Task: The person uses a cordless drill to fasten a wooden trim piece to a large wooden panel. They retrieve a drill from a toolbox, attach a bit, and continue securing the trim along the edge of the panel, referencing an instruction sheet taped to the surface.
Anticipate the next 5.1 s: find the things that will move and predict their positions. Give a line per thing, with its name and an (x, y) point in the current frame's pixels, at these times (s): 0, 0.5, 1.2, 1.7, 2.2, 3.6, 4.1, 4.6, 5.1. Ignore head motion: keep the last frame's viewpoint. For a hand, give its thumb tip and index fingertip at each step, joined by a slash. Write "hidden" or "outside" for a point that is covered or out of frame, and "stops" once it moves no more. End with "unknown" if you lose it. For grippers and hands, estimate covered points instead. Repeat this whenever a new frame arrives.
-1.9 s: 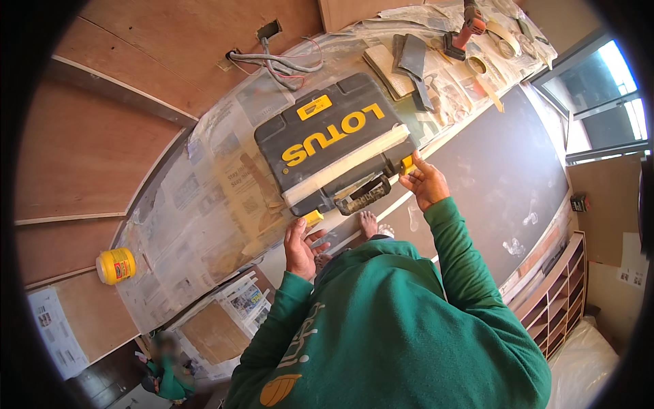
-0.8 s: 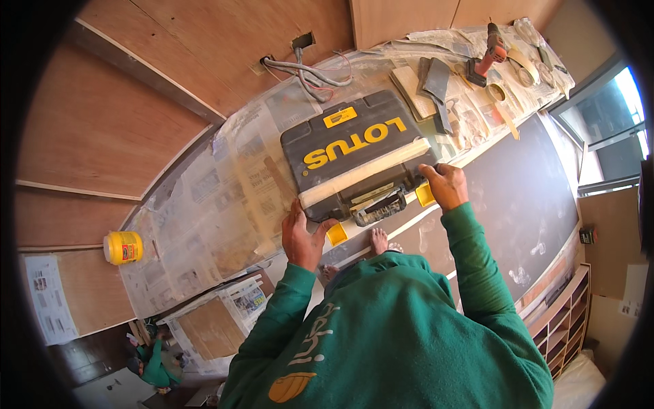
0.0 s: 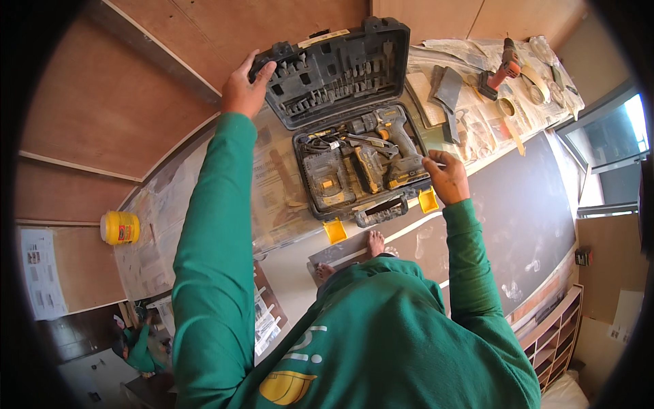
black Lotus tool case with yellow latches: (354, 138) (352, 136) (351, 133) (360, 139) (366, 159) (374, 148) stops
gray and yellow cordless drill: (398, 138) (397, 135) (395, 131) (490, 157) (564, 220) (262, 294) (256, 289) (213, 273) (162, 261)
left hand: (277, 63)/(257, 54) (271, 68)/(251, 58) (260, 70)/(251, 51) (269, 110)/(259, 86) (323, 207)/(328, 179) (335, 406)/outside (333, 404)/(339, 407) (287, 399)/(284, 404) outside
right hand: (426, 158)/(431, 153) (405, 155)/(413, 139) (394, 151)/(405, 140) (493, 185)/(488, 162) (567, 206)/(562, 192) (267, 302)/(242, 276) (259, 294)/(249, 276) (224, 276)/(216, 259) (175, 267)/(170, 258)

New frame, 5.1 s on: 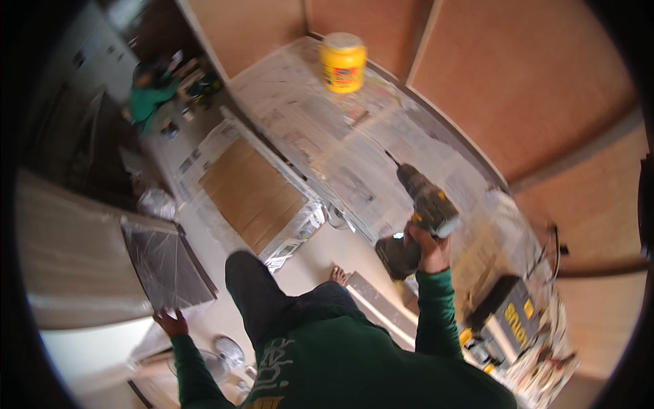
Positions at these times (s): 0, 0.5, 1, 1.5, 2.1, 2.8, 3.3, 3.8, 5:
gray and yellow cordless drill: (424, 215) (392, 187) (301, 55) (313, 38) (379, 85) outside (439, 372) (488, 81) outside
left hand: (175, 310)/(162, 306) (164, 294)/(155, 300) (159, 131)/(150, 124) outside unknown
right hand: (416, 229)/(418, 214) (383, 199)/(387, 190) (285, 71)/(295, 59) (294, 40)/(317, 48) (350, 64)/(365, 93) outside/(395, 10) (429, 320)/(433, 324) (423, 84)/(484, 81) outside

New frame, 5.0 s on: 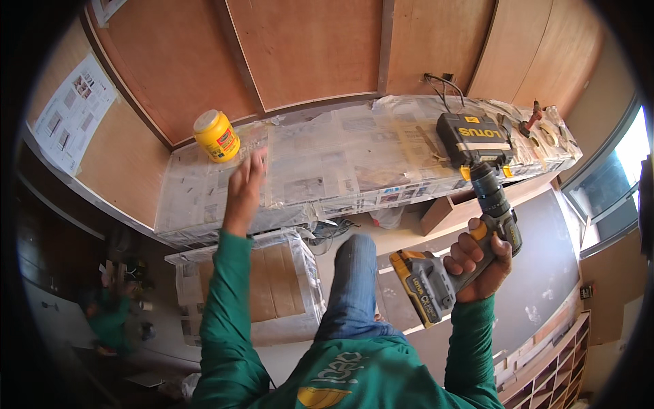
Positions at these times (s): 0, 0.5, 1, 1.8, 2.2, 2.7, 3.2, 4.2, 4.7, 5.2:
gray and yellow cordless drill: (482, 235) (372, 155) (317, 145) (316, 155) (317, 165) (290, 174) (297, 153) (296, 130) (283, 130) (282, 132)
left hand: (254, 158)/(265, 152) (273, 205)/(281, 207) (274, 171)/(258, 167) (264, 185)/(248, 179) (244, 141)/(231, 136) (281, 105)/(265, 100) (271, 140)/(260, 152) (289, 112)/(284, 121) (279, 111)/(274, 124) (276, 114)/(276, 124)
right hand: (501, 240)/(478, 223) (381, 152)/(366, 150) (317, 137)/(306, 142) (320, 147)/(310, 151) (313, 156)/(304, 160) (288, 163)/(280, 171) (300, 146)/(288, 152) (292, 133)/(284, 136) (278, 129)/(274, 129) (278, 129)/(273, 131)

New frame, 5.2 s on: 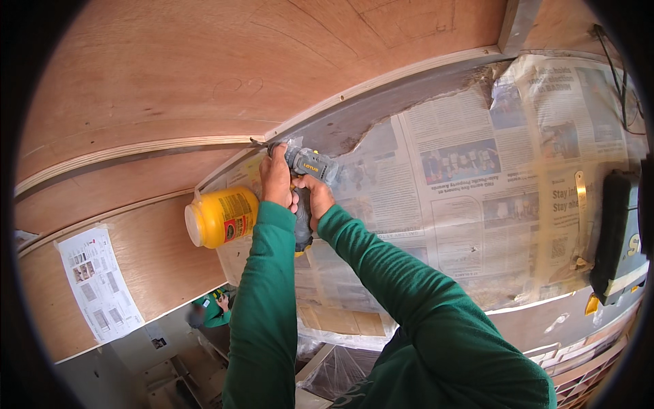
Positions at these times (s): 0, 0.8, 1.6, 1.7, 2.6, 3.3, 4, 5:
left hand: (282, 143)/(292, 157) (276, 146)/(285, 155) (288, 147)/(295, 157) (285, 145)/(295, 158) (278, 143)/(302, 160) (281, 141)/(301, 155) (280, 131)/(250, 144) (265, 147)/(275, 144)

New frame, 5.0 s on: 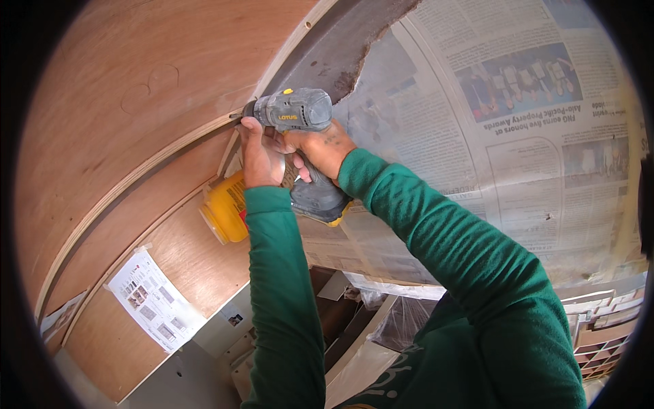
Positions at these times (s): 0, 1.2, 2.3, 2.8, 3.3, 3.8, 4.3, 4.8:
gray and yellow cordless drill: (299, 128) (306, 150) (313, 154) (316, 154) (319, 155) (321, 154) (337, 150) (427, 170)
left hand: (246, 120)/(266, 107) (265, 111)/(264, 106) (264, 110)/(262, 106) (235, 122)/(258, 112) (236, 112)/(252, 101) (237, 112)/(249, 103) (234, 111)/(250, 101) (271, 111)/(285, 104)
right hand: (285, 141)/(286, 149) (291, 158)/(284, 159) (295, 165)/(286, 165) (301, 166)/(292, 164) (303, 167)/(296, 165) (306, 169)/(298, 167) (328, 165)/(313, 158) (448, 183)/(403, 164)

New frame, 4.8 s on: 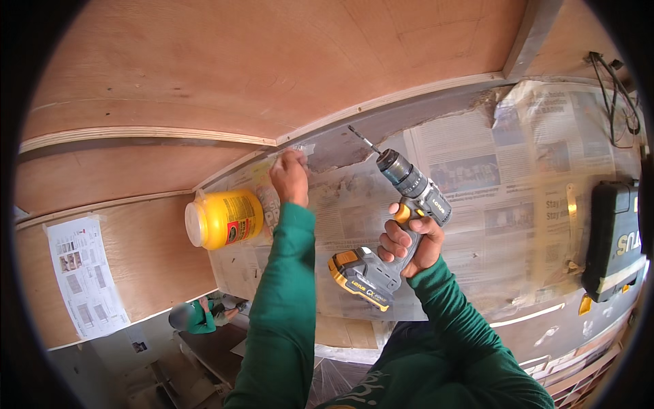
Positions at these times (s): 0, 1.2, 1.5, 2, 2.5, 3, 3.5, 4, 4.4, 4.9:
gray and yellow cordless drill: (407, 213) (360, 363) (337, 380) (338, 394) (349, 386) (358, 380) (359, 384) (367, 381) (381, 384) (384, 392)
left hand: (293, 152)/(301, 152) (278, 360)/(308, 339) (247, 359)/(276, 366) (260, 373)/(282, 378) (268, 369)/(291, 373) (292, 373)/(299, 361) (271, 369)/(301, 361) (273, 360)/(307, 357) (287, 370)/(318, 367) (296, 388)/(326, 382)
right hand: (417, 222)/(394, 206) (373, 362)/(352, 349) (349, 372)/(341, 363) (350, 384)/(340, 378) (362, 380)/(360, 375) (369, 373)/(360, 361) (372, 383)/(375, 351) (370, 381)/(375, 348) (383, 368)/(383, 345) (390, 368)/(392, 347)

